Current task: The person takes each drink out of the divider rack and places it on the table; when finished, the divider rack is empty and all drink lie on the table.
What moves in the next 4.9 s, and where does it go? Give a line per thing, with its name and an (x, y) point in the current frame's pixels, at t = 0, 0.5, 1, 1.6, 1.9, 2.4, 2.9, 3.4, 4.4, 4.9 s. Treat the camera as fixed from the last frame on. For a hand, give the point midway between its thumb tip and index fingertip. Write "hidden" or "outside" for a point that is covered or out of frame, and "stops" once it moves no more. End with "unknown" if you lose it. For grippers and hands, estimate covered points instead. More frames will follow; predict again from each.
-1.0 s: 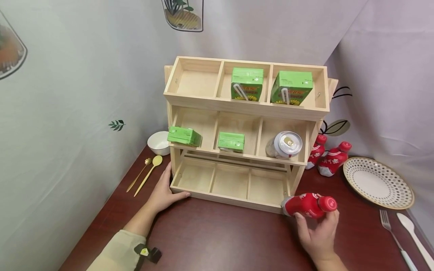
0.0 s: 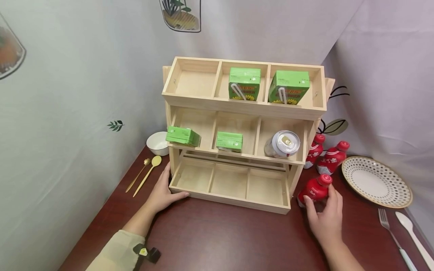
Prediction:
red drink bottle: (315, 190) (316, 172) (313, 164) (311, 161) stops
silver soda can: (282, 145) (282, 145) (282, 145) (282, 145) (282, 145) (282, 145) (282, 145) (283, 145) (301, 147) (336, 143)
right hand: (317, 192) (317, 177) (315, 168) (330, 170) (331, 168) (336, 164) (313, 149) (285, 147) (305, 149) (347, 147)

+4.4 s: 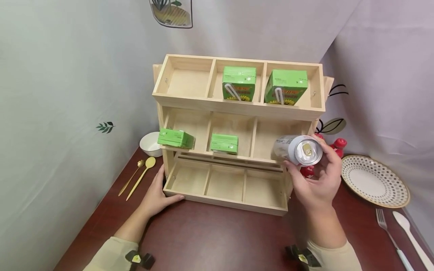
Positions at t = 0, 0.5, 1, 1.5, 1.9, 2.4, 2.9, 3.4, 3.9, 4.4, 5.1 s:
silver soda can: (298, 151) (336, 148) (366, 152) (350, 164) (339, 170) (333, 175) (331, 175) (332, 180) stops
right hand: (303, 153) (347, 151) (379, 149) (361, 155) (348, 162) (340, 166) (338, 169) (350, 160) (339, 147) (291, 147) (231, 154)

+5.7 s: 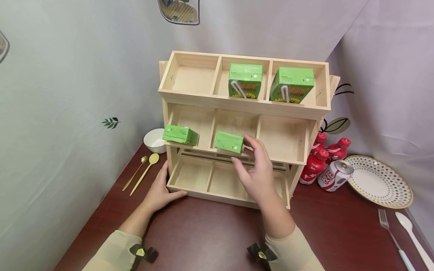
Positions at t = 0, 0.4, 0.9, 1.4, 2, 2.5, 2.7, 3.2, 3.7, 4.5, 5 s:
green drink carton: (229, 142) (227, 146) (238, 148) (251, 148) (284, 158) (310, 165) (318, 172) (336, 178) (328, 183) (316, 191) (316, 191)
right hand: (235, 148) (229, 152) (244, 151) (260, 153) (297, 163) (327, 172) (334, 177) (355, 188) (343, 188) (328, 190) (329, 186)

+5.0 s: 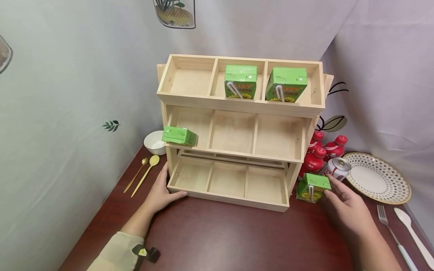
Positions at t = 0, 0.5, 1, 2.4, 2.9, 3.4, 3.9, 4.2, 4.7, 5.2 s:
right hand: (327, 184) (332, 179) (327, 174) (261, 148) (237, 140) (198, 142) (176, 152) stops

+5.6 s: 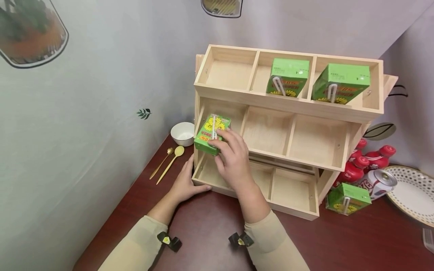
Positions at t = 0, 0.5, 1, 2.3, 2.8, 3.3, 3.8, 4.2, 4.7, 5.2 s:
green drink carton: (212, 134) (214, 137) (220, 141) (247, 155) (265, 166) (297, 177) (330, 188) (371, 192) outside (430, 203)
right hand: (210, 147) (214, 149) (222, 150) (255, 163) (273, 177) (303, 189) (338, 200) (383, 205) outside outside

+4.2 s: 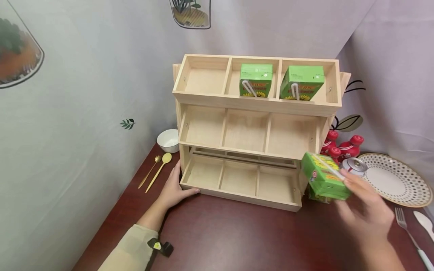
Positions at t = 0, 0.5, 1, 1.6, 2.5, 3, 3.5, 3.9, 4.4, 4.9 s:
green drink carton: (325, 176) (382, 174) (386, 183) (365, 194) (359, 194) stops
right hand: (346, 188) (397, 180) (402, 184) (377, 193) (373, 188) (381, 182) (391, 172) (375, 152) (355, 112) (326, 79)

